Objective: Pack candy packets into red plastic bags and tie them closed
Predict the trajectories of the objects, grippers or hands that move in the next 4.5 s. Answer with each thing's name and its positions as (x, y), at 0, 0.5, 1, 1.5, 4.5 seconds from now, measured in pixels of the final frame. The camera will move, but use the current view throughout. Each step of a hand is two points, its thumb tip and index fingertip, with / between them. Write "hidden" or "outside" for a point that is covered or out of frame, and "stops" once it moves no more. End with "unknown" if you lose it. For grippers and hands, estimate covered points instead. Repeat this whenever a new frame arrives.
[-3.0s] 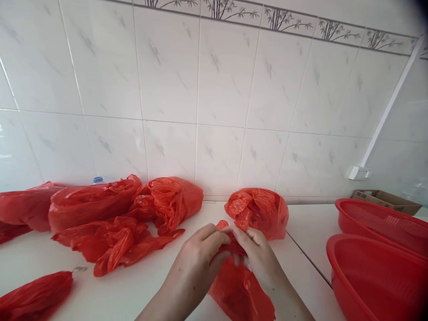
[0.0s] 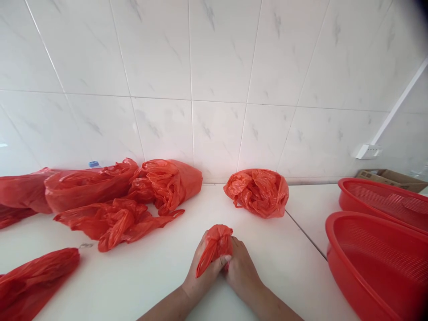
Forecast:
red plastic bag: (217, 248) (223, 251) (231, 258) (231, 255) hidden
left hand: (229, 253)/(228, 238) (231, 264)/(228, 237) (226, 283)/(218, 245) (203, 235)/(205, 248) outside/(156, 286)
right hand: (226, 257)/(218, 256) (239, 237)/(228, 236) (241, 229)/(245, 243) (263, 221)/(267, 237) (220, 255)/(221, 234)

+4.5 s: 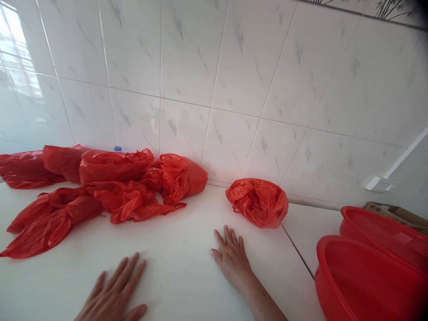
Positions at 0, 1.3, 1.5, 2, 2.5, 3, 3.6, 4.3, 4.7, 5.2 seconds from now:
left hand: (149, 302)/(153, 261) (217, 222)/(209, 207) (214, 219)/(213, 211) (218, 210)/(222, 214) (223, 217)/(226, 215) (222, 215)/(226, 217) (222, 218)/(220, 222) (223, 225)/(225, 220) (220, 227)/(221, 228) (222, 225)/(221, 230)

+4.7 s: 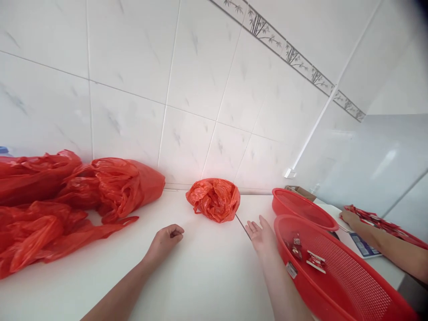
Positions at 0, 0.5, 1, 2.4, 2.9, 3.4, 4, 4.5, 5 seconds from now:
red plastic bag: hidden hidden hidden hidden hidden hidden (223, 202) (215, 247) outside
left hand: (182, 236)/(183, 237) (184, 233)/(182, 238) (184, 231)/(183, 237) (184, 232)/(184, 235) (185, 229)/(183, 232) (183, 230)/(185, 232) (180, 233)/(185, 233) (185, 231)/(187, 230) (211, 317)/(208, 265)
right hand: (262, 216)/(258, 215) (225, 287)/(225, 274) (214, 277)/(209, 273) unknown

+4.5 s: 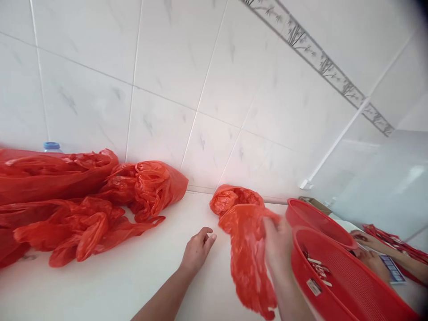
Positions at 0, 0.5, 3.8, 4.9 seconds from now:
red plastic bag: (250, 257) outside hidden (241, 280)
left hand: (214, 235)/(214, 234) outside/(251, 276) unknown
right hand: (266, 217)/(264, 218) (252, 281)/(247, 287) unknown

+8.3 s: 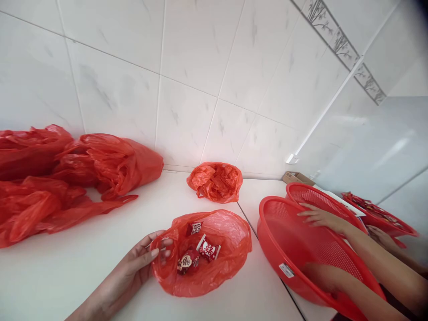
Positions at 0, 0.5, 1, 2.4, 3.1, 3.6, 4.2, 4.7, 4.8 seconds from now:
red plastic bag: (203, 252) (203, 253) (202, 253) (190, 218) (186, 216) (185, 211) (180, 219) (180, 231) (177, 236)
left hand: (160, 248)/(166, 232) (159, 249)/(164, 235) (159, 250)/(164, 235) (146, 169)/(137, 145) (139, 210)/(125, 163) unknown

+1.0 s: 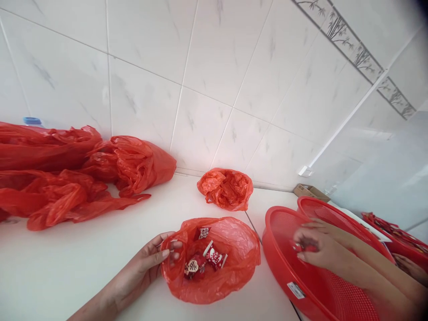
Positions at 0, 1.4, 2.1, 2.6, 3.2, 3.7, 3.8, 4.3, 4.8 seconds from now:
red plastic bag: (211, 259) (205, 221) (198, 219) (196, 214) (192, 222) (190, 234) (188, 238) (187, 248) (182, 250)
left hand: (171, 249)/(176, 236) (171, 171)/(165, 150) (158, 209)/(150, 164) unknown

